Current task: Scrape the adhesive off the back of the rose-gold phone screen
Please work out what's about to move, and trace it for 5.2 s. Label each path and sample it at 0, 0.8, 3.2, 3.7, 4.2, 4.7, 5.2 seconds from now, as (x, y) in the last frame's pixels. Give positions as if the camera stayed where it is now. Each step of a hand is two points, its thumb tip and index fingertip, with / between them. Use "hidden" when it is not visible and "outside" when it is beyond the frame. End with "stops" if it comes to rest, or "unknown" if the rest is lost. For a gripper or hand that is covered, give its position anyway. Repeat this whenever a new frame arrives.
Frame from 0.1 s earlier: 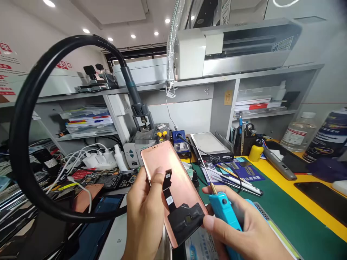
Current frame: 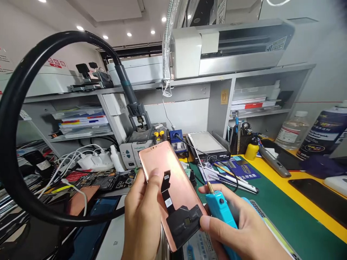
rose-gold phone screen: (171, 194) (179, 181) hidden (198, 202) (197, 200) (199, 201) (201, 202)
blue rotary glue remover tool: (222, 213) (223, 208) hidden (263, 233) (261, 230) (257, 231) (256, 232)
left hand: (159, 167)/(161, 165) (177, 182)/(191, 180) unknown
right hand: (196, 210)/(199, 194) (200, 205)/(200, 185) unknown

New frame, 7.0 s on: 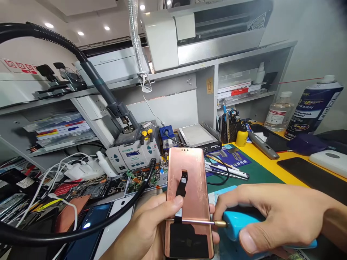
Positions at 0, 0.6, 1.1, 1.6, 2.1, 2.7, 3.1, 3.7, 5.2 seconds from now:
rose-gold phone screen: (188, 202) (189, 201) (190, 202) (190, 201) (191, 200) (190, 200) (190, 200) (188, 201) (184, 214)
blue rotary glue remover tool: (244, 226) (241, 225) (242, 225) (243, 224) (243, 224) (242, 223) (243, 224) (242, 223) (237, 230)
left hand: (185, 197)/(211, 206) (188, 215)/(212, 204) (188, 217)/(210, 206) (186, 200)/(207, 205) (183, 192)/(212, 207) (187, 207)/(206, 200) (187, 203)/(205, 199) (188, 189)/(196, 193) (184, 189)/(190, 191)
right hand: (240, 257)/(218, 234) (237, 252)/(217, 229) (237, 251)/(218, 231) (239, 253)/(218, 236) (236, 246)/(217, 233) (235, 244)/(219, 234) (242, 248)/(222, 236) (235, 243)/(215, 230) outside/(214, 237)

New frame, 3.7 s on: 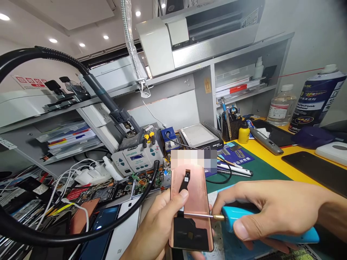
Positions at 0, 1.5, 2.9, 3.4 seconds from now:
rose-gold phone screen: (190, 200) (187, 213) (187, 223) (187, 220)
blue rotary glue remover tool: (243, 220) (239, 226) (246, 236) (248, 236)
left hand: (189, 189)/(198, 192) (185, 189)/(192, 190) (182, 183)/(183, 202) (181, 184)/(183, 203)
right hand: (235, 238)/(218, 228) (236, 255)/(218, 234) outside/(225, 239) outside/(221, 242)

